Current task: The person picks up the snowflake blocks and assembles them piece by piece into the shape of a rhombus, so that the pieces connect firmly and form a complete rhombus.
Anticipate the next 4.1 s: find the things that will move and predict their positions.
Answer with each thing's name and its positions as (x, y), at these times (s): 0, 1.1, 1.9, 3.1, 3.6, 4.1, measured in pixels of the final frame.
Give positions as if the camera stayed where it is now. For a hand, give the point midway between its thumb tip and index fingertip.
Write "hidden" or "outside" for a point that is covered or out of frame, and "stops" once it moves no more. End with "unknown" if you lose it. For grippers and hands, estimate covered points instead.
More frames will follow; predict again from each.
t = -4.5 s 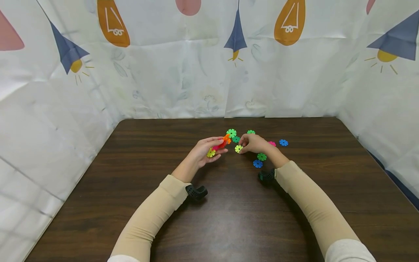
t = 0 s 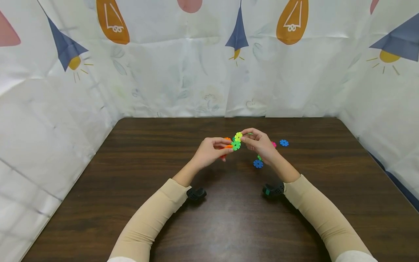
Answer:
right hand: (235, 136) (237, 139) (240, 134) (247, 131) (248, 133) (246, 130)

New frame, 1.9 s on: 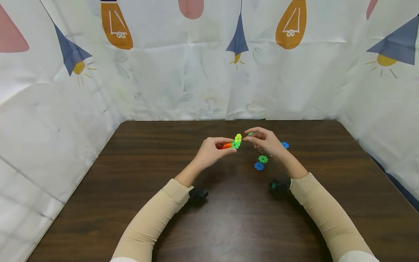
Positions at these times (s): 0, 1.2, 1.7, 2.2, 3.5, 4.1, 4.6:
green snowflake block: (251, 135) (251, 135) (252, 135) (251, 133) (245, 135) (243, 137) (240, 139)

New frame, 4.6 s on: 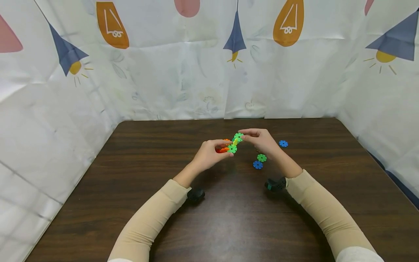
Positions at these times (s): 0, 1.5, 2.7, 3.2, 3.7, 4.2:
right hand: (235, 134) (234, 137) (255, 146) (256, 150) (256, 150) (252, 142)

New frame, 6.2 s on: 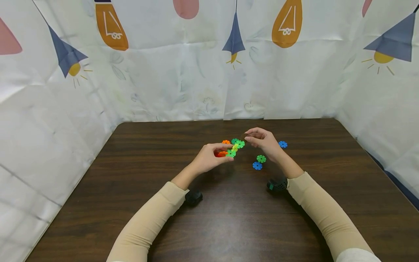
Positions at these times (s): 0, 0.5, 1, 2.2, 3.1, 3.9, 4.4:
multicolored snowflake block chain: (225, 154) (225, 153) (226, 154) (227, 154) (226, 156) (227, 145) (224, 145)
brown snowflake block: (243, 138) (244, 137) (246, 137) (247, 138) (252, 141) (254, 140) (252, 138)
left hand: (228, 154) (227, 153) (229, 154) (229, 156) (216, 143) (204, 139) (200, 140)
right hand: (240, 136) (241, 136) (243, 137) (244, 138) (249, 142) (251, 141) (253, 140)

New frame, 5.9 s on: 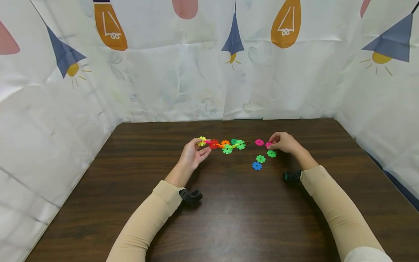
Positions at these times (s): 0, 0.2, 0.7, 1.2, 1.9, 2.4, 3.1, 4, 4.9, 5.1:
multicolored snowflake block chain: (221, 146) (221, 146) (225, 148) (227, 149) (229, 152) (231, 155) (228, 160) (233, 160) stops
yellow snowflake block: (234, 146) (234, 147) (238, 149) (241, 151) (243, 155) (244, 160) (241, 169) (244, 166) (247, 166) (247, 165)
green snowflake block: (240, 145) (241, 145) (244, 148) (247, 150) (249, 155) (250, 160) (248, 171) (250, 168) (253, 166) (253, 166)
brown snowflake block: (247, 143) (248, 143) (252, 145) (255, 149) (257, 154) hidden hidden hidden hidden hidden
pink snowflake block: (269, 146) (269, 145) (269, 143) (263, 135) (249, 134) (239, 136) (230, 142) (226, 144) stops
left hand: (195, 139) (196, 139) (198, 139) (201, 139) (205, 139) (207, 140) (210, 143) stops
right hand: (264, 146) (264, 145) (265, 142) (259, 133) (244, 133) (235, 134) (226, 141) (223, 144) stops

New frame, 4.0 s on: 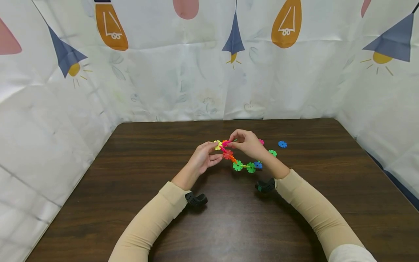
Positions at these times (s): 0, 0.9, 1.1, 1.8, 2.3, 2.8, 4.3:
yellow snowflake block: (244, 166) (247, 165) (248, 165) (247, 157) (247, 151) (245, 153) (244, 148)
green snowflake block: (251, 167) (253, 166) (254, 165) (252, 155) (251, 148) (250, 150) (248, 145)
right hand: (223, 144) (223, 147) (223, 147) (220, 145) (238, 133) (253, 137) (257, 138)

